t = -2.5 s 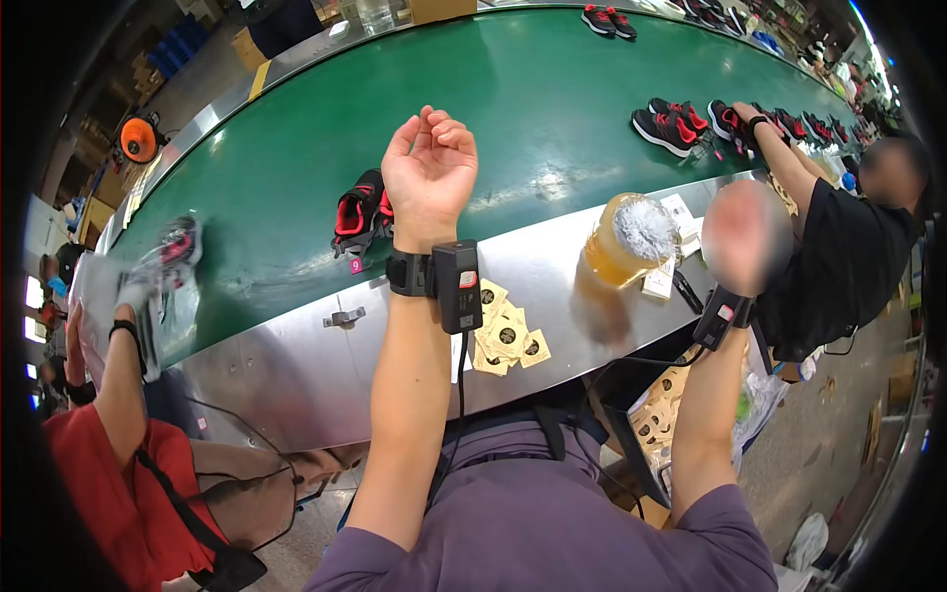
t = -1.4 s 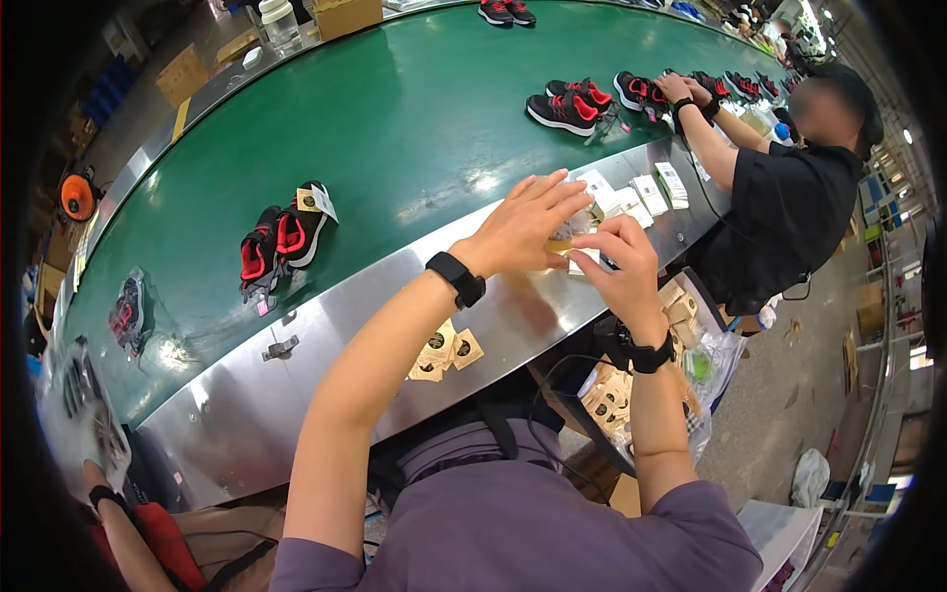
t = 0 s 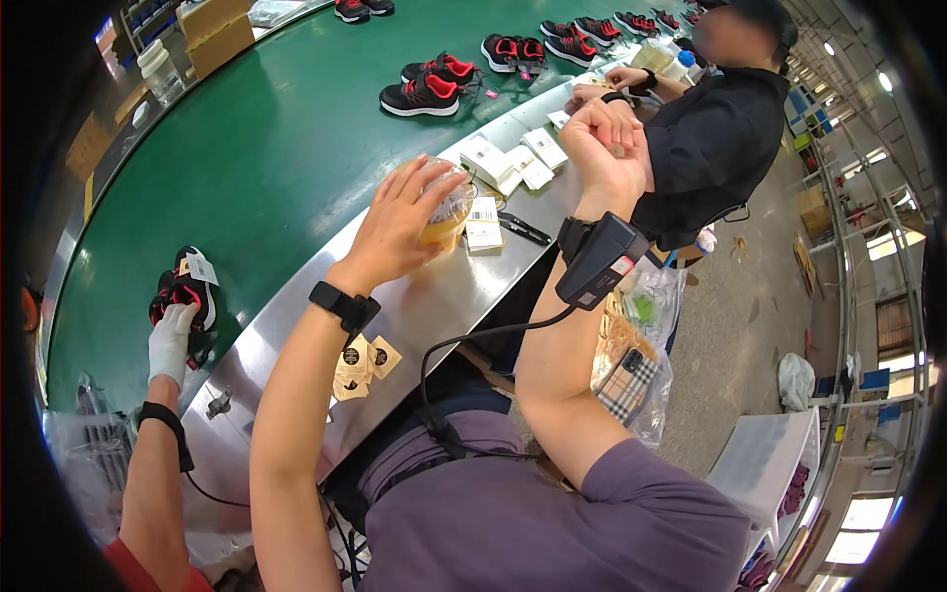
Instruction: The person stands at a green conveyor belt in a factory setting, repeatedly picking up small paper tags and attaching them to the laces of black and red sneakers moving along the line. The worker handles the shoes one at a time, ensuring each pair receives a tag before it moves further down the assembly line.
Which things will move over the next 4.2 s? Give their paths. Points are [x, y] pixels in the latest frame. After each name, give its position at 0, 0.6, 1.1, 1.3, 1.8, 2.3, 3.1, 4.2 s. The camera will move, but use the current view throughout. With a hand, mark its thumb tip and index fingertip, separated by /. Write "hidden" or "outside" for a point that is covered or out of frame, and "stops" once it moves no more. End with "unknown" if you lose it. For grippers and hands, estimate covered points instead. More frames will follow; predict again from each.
white, green and tan hang tag set: hidden hidden hidden hidden hidden hidden [313, 386] [337, 365]
left hand: [432, 244]/[462, 174] [429, 244]/[456, 177] [436, 237]/[463, 176] [439, 236]/[465, 177] [439, 239]/[462, 182] [448, 237]/[476, 184] [308, 384]/[293, 396] [319, 355]/[314, 351]
right hand: [636, 123]/[638, 128] [628, 125]/[627, 138] [489, 218]/[489, 212] [477, 229]/[475, 218] [460, 214]/[462, 209] [548, 177]/[549, 165] [371, 348]/[382, 328] [373, 327]/[356, 307]

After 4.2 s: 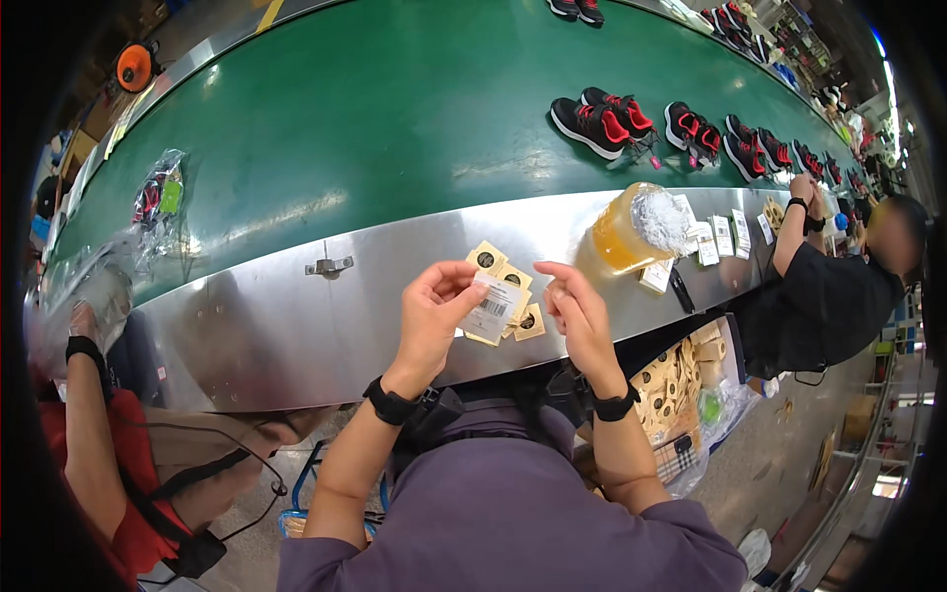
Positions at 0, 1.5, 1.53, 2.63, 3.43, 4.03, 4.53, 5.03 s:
black and red sneaker pair: [602, 123] [602, 123] [602, 123] [426, 157] [417, 169] [372, 160] stops
white, green and tan hang tag set: [494, 303] [633, 301] [629, 319] hidden [467, 170] [438, 136] [416, 126] [401, 130]
left hand: [483, 285]/[478, 279] [613, 194]/[605, 176] [611, 184]/[607, 162] [441, 204]/[442, 178] [439, 146]/[444, 144] [429, 122]/[436, 128] [426, 127]/[425, 120] [415, 139]/[412, 127]
right hand: [549, 291]/[540, 266] [643, 292]/[641, 286] [644, 298]/[641, 293] [501, 161]/[499, 160] [460, 145]/[456, 147] [451, 119]/[446, 120] [435, 125]/[434, 123] [426, 134]/[424, 132]

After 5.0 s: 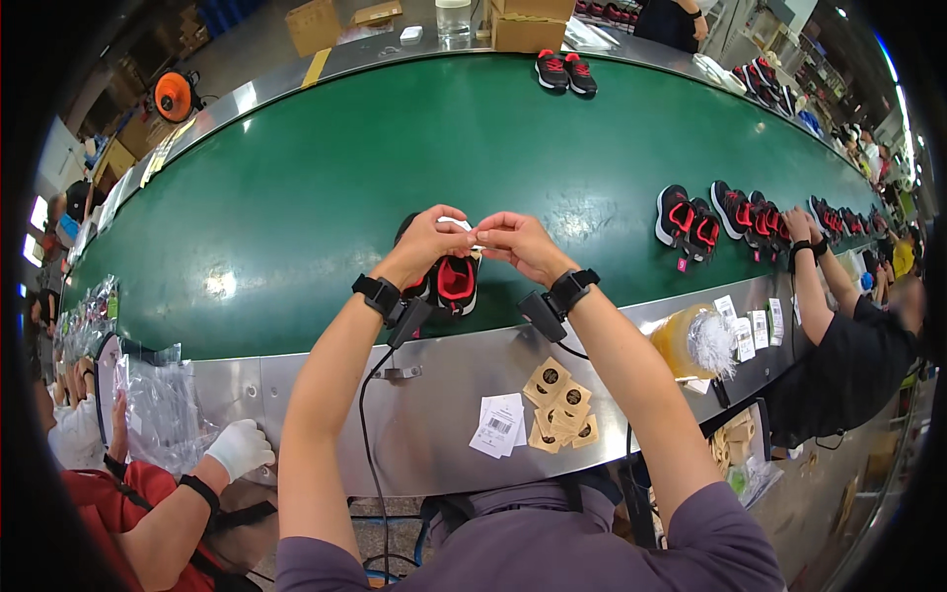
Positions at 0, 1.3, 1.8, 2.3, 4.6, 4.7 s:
white, green and tan hang tag set: [459, 231] [448, 247] stops
white, green and tan hang tag set: hidden [509, 415] [511, 423] [605, 441] [712, 369] [711, 360]
left hand: [471, 236]/[465, 219] [512, 420]/[482, 415] [510, 416]/[514, 413] [591, 444]/[593, 435] [705, 396]/[717, 391] [707, 396]/[722, 392]
right hand: [481, 231]/[479, 228] [591, 403]/[603, 388] [597, 406]/[601, 400] [626, 439]/[613, 424] [723, 388]/[725, 373] [725, 390]/[724, 374]

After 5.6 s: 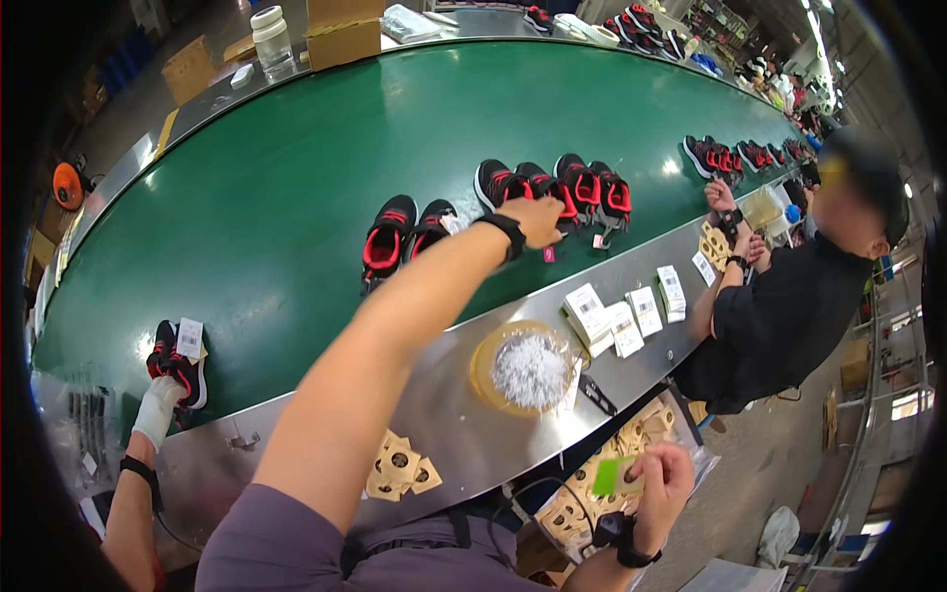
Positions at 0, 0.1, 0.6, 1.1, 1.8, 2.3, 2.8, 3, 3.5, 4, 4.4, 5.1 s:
black and red sneaker pair: [521, 191] [522, 195] [409, 261] [271, 296] [283, 289] [225, 345] stops
white, green and tan hang tag set: [614, 475] [622, 478] [487, 513] [402, 404] [339, 295] [296, 276] [290, 283] [282, 284] [272, 295] [261, 304] [242, 317] [244, 359]
left hand: [560, 236]/[557, 212] [566, 244]/[563, 216] [443, 303]/[437, 286] [319, 257]/[322, 245] [334, 253]/[336, 251] [302, 249]/[309, 241] [312, 260]/[312, 233] [307, 261]/[306, 235] [302, 271]/[298, 248] [292, 277]/[292, 256] [288, 283]/[276, 259] [357, 461]/[329, 460]
right hand: [648, 456]/[648, 451] [644, 455]/[645, 451] [523, 488]/[510, 474] [393, 298]/[394, 292] [346, 249]/[353, 250] [338, 224]/[329, 222] [320, 244]/[323, 236] [313, 248]/[318, 238] [301, 260]/[308, 244] [295, 265]/[304, 239] [284, 283]/[295, 272] [419, 450]/[436, 437]

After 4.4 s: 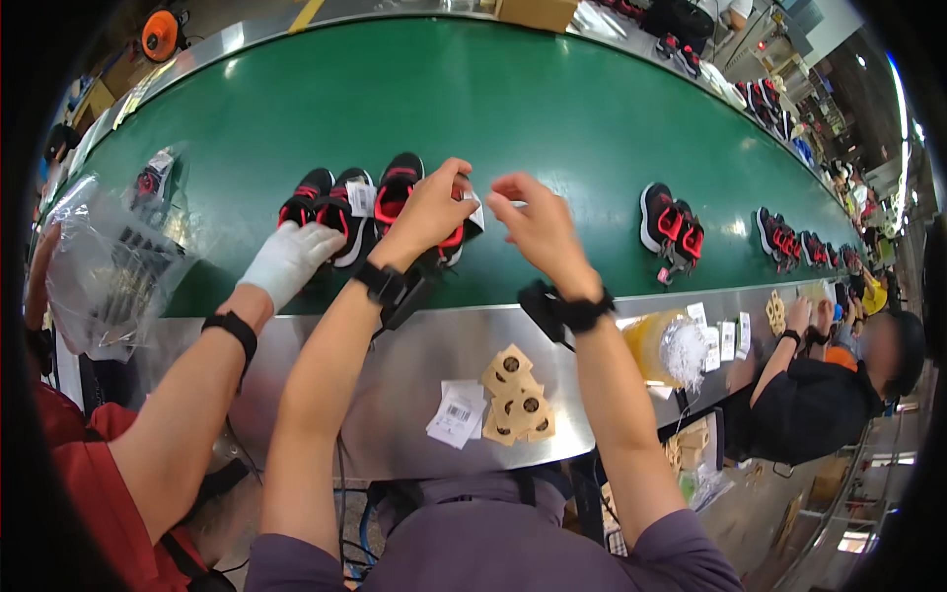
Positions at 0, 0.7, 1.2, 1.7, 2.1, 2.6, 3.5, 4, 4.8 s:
white, green and tan hang tag set: [472, 210] [524, 266] stops
white, green and tan hang tag set: hidden [449, 387] [462, 355] [529, 425] hidden hidden [572, 382] [546, 367] hidden
stack of white barcode tags: [457, 413] [457, 413] [457, 413] [457, 413] [457, 413] [457, 413] [457, 413] [457, 413] [487, 394]
left hand: [474, 199]/[465, 171] [460, 399]/[429, 391] [487, 344]/[488, 348] [564, 425]/[561, 417] [627, 426]/[641, 420] [643, 399]/[651, 386] [607, 393]/[607, 387] [576, 427]/[587, 423] [476, 398]/[479, 353]
right hand: [490, 198]/[499, 192] [527, 402]/[546, 393] [551, 395]/[547, 385] [607, 421]/[593, 415] [666, 414]/[674, 411] [724, 414]/[724, 405] [621, 402]/[644, 365] [593, 407]/[588, 403] [592, 412]/[597, 406]

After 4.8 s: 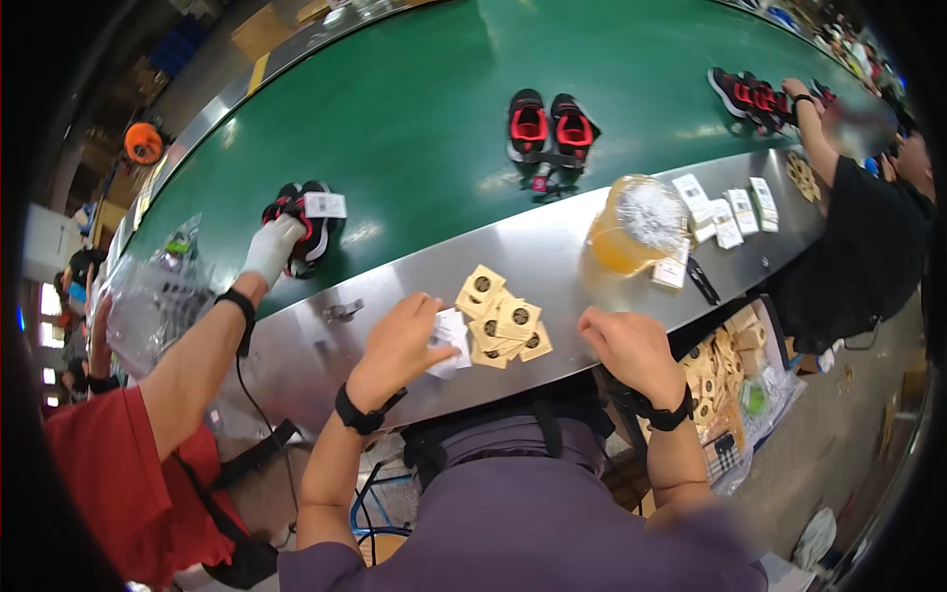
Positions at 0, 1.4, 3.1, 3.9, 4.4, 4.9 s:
stack of white barcode tags: [448, 342] [453, 315] [448, 321] [446, 312] [667, 336] [674, 319]
left hand: [453, 352]/[440, 305] [464, 337]/[436, 321] [454, 335]/[426, 307] [457, 302]/[459, 282] [636, 272]/[687, 301] [640, 278]/[688, 295]
right hand: [585, 335]/[592, 327] [554, 315]/[564, 296] [547, 313]/[557, 288] [565, 329]/[570, 305] [600, 326]/[605, 304] [583, 322]/[596, 300]

